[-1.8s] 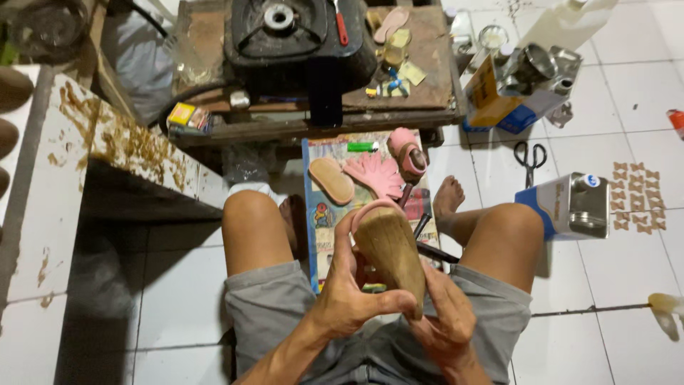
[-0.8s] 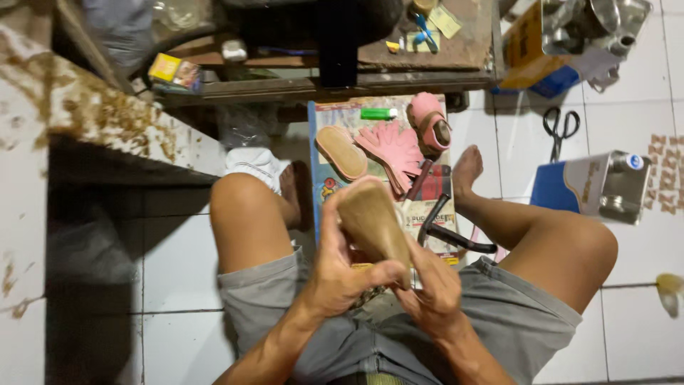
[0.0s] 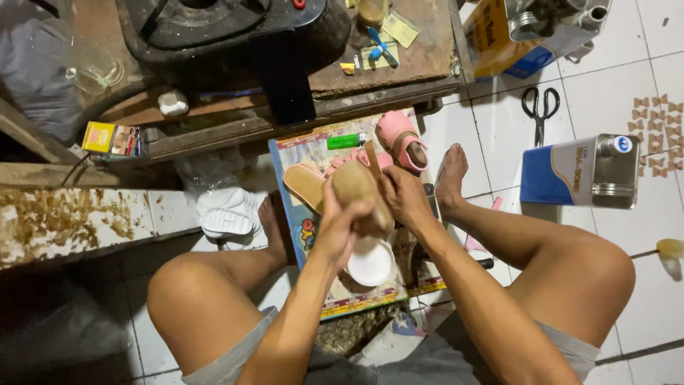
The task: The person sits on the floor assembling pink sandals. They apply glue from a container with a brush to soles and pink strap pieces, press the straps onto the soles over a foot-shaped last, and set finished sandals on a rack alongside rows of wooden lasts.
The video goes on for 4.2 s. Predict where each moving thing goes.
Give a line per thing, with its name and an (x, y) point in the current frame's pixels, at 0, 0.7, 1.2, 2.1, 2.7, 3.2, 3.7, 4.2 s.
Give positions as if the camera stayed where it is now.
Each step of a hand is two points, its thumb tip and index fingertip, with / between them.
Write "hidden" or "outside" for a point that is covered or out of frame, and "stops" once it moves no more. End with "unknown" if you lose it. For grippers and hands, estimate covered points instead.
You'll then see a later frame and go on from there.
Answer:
wooden shoe last with pink sole: (360, 197) (407, 235) (414, 294) outside (402, 347) (405, 334) (351, 285) outside
pink fan-shaped strap piece: (373, 166) (483, 252) (484, 305) outside (473, 335) (472, 323) (449, 299) outside
left hand: (367, 202)/(345, 166) (428, 280)/(374, 180) (448, 361)/(385, 236) outside/(461, 379) outside/(370, 284) outside/(371, 270) (370, 329)/(332, 238) outside/(401, 343)
right hand: (376, 171)/(375, 168) (431, 282)/(454, 249) (424, 312)/(452, 289) outside (412, 348)/(449, 309) (423, 333)/(449, 304) (447, 296)/(466, 257) (395, 377)/(406, 360)

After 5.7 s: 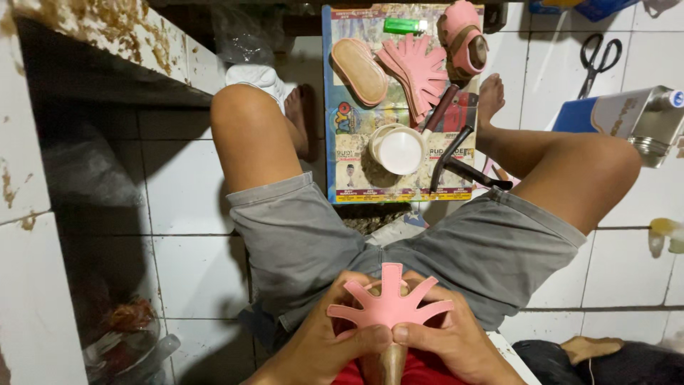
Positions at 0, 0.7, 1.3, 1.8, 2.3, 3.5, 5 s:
wooden shoe last with pink sole: (386, 348) (386, 352) (384, 350) (373, 361) (350, 358) (368, 362) (364, 296)
pink fan-shaped strap piece: (390, 308) (389, 305) (387, 308) (367, 322) (333, 316) (367, 323) (370, 249)
left hand: (383, 331)/(379, 291) (383, 329)/(385, 286) (380, 332)/(380, 293) (365, 347)/(361, 293) (331, 341)/(339, 285) (354, 354)/(350, 296) (333, 256)/(352, 243)
right hand: (397, 331)/(387, 307) (395, 327)/(375, 284) (394, 330)/(374, 287) (392, 341)/(383, 299) (376, 324)/(367, 324) (397, 354)/(372, 263) (375, 266)/(367, 233)

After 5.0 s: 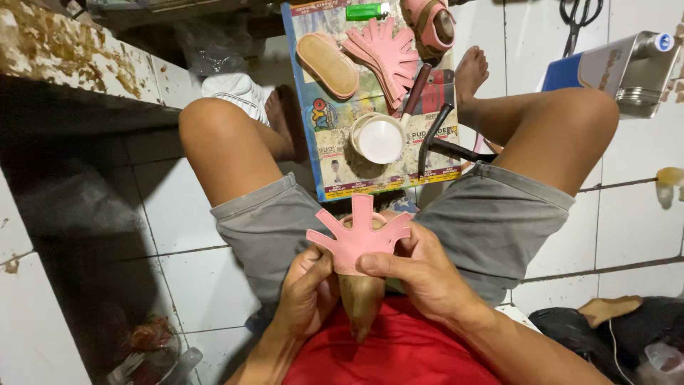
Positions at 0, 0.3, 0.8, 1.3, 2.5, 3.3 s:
wooden shoe last with pink sole: (361, 291) (372, 307) (412, 341) (420, 356) (381, 361) (381, 362)
pink fan-shaped strap piece: (360, 244) (380, 253) (428, 291) (446, 319) (396, 325) (388, 327)
left hand: (327, 256)/(345, 239) (341, 269)/(352, 269) (375, 296)/(379, 304) (388, 317)/(398, 307) (388, 341)/(385, 303) (383, 342)/(377, 298)
right hand: (366, 260)/(356, 228) (398, 272)/(377, 241) (449, 298)/(412, 266) (474, 332)/(433, 287) (392, 278)/(403, 284) (407, 301)/(395, 287)

